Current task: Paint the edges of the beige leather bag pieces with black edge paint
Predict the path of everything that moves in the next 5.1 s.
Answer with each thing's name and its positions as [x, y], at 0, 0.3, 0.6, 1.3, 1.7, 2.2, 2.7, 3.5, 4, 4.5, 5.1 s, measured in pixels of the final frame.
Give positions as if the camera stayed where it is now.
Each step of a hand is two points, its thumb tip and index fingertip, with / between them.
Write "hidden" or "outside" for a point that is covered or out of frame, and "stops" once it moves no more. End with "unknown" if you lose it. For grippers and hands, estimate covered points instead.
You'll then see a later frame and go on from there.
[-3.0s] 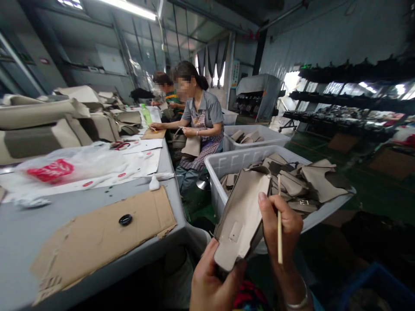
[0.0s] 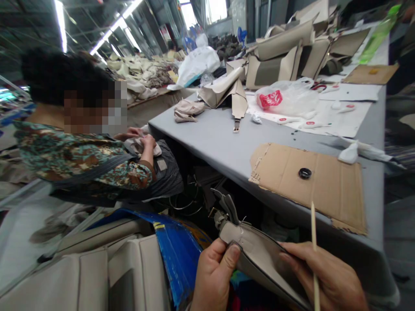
beige leather bag piece: [261, 257] [263, 259] [271, 254] [265, 247] [263, 248] [264, 248] [265, 246] [266, 243] [266, 245] [270, 248] [269, 251]
wooden paint stick: [314, 257] [316, 258] [373, 250] [312, 254] [310, 254] [312, 256] [313, 258] [316, 258] [317, 259] [323, 266] [322, 270]
left hand: [237, 245]/[241, 234] [237, 245]/[242, 237] [239, 235]/[244, 231] [250, 243]/[255, 242] [248, 239]/[254, 241] [248, 240]/[253, 246] [246, 240]/[252, 241] [247, 234]/[251, 229] [243, 234]/[242, 230] [247, 232]/[251, 241] [251, 233]/[251, 243]
right hand: [288, 261]/[282, 249] [292, 261]/[284, 245] [356, 250]/[329, 216] [284, 239]/[280, 234] [284, 239]/[279, 235] [283, 237]/[279, 233] [283, 235]/[278, 233] [284, 233]/[281, 230] [284, 234]/[280, 233] [289, 239]/[284, 242] [289, 241]/[284, 245]

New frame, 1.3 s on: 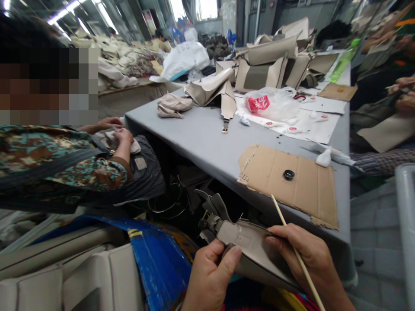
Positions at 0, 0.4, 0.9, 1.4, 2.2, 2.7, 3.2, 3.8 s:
wooden paint stick: [298, 252] [296, 252] [297, 254] [298, 256] [301, 255] [301, 256] [306, 262] [306, 267]
left hand: [240, 246]/[244, 244] [238, 242]/[243, 243] [238, 244]/[242, 249] [235, 244]/[241, 243] [236, 237]/[240, 231] [232, 238]/[230, 233] [237, 236]/[241, 244] [241, 236]/[240, 246]
right hand: [272, 239]/[268, 235] [271, 239]/[268, 236] [271, 237]/[267, 234] [270, 236]/[266, 233] [272, 233]/[269, 230] [272, 234]/[268, 234] [276, 239]/[271, 242] [276, 241]/[271, 245]

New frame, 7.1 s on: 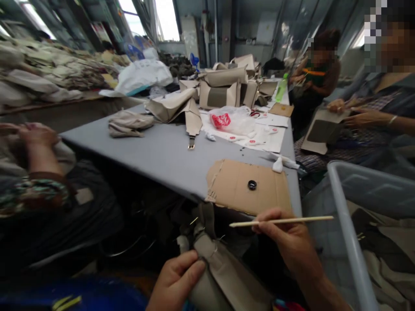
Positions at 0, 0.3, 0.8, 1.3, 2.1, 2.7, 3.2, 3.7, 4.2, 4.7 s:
beige leather bag piece: hidden [225, 290] [225, 293] [225, 297] [227, 297] [226, 301] [225, 300] [225, 298] [224, 295] [216, 288]
wooden paint stick: [282, 221] [267, 250] [264, 257] [260, 249] [254, 235] [247, 230] [263, 261] [241, 264] [250, 255] [247, 270]
right hand: [258, 221]/[260, 221] [242, 255]/[244, 258] [238, 265]/[239, 266] [234, 261]/[236, 262] [231, 255]/[233, 257] [230, 241]/[226, 255] [234, 244]/[224, 235] [223, 269]/[223, 256] [229, 262]/[229, 241] [232, 268]/[227, 262]

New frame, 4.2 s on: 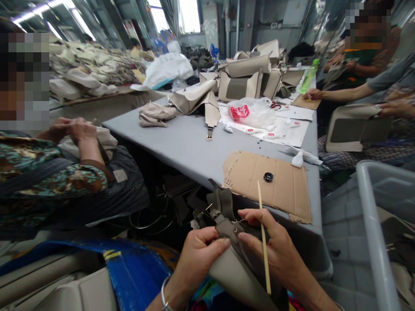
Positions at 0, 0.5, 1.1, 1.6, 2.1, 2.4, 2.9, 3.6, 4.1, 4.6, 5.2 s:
beige leather bag piece: [239, 263] [231, 257] [230, 257] [223, 262] [223, 271] [224, 274] [219, 267] [220, 264] [224, 262] [227, 275] [218, 277]
wooden paint stick: [264, 236] [260, 248] [260, 248] [256, 243] [251, 249] [243, 264] [238, 255] [237, 249] [250, 250] [260, 257] [239, 243]
left hand: [231, 240]/[232, 246] [221, 235]/[221, 242] [214, 239]/[219, 242] [194, 267]/[208, 246] [200, 258]/[215, 255] [209, 260]/[216, 259] [209, 252]/[216, 252] [193, 243]/[208, 251] [202, 253]/[208, 249] outside/[181, 307] [204, 273]/[213, 273]
right hand: [244, 238]/[245, 221] [246, 244]/[242, 239] [245, 242]/[241, 235] [244, 232]/[234, 232] [242, 238]/[227, 241] [233, 248]/[220, 250] [228, 248]/[214, 249] [226, 256]/[216, 252] [240, 245]/[235, 242] [249, 257]/[238, 259] [230, 238]/[223, 249]

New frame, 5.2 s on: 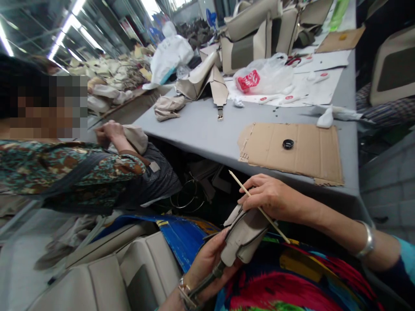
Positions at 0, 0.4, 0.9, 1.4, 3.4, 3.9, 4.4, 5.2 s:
beige leather bag piece: [243, 233] [237, 225] [234, 213] [235, 214] hidden hidden hidden [247, 201]
wooden paint stick: [259, 207] [246, 192] [243, 186] [243, 187] [321, 156] [330, 137] [364, 135] [292, 205]
left hand: [231, 231]/[239, 231] [223, 224]/[230, 223] [221, 218]/[229, 224] [225, 219]/[230, 229] unknown
right hand: [251, 204]/[245, 212] [242, 189]/[234, 198] [240, 184]/[237, 190] [240, 184]/[237, 190] [303, 151]/[293, 148] [303, 139]/[300, 143] [317, 136]/[317, 136] [264, 205]/[265, 215]

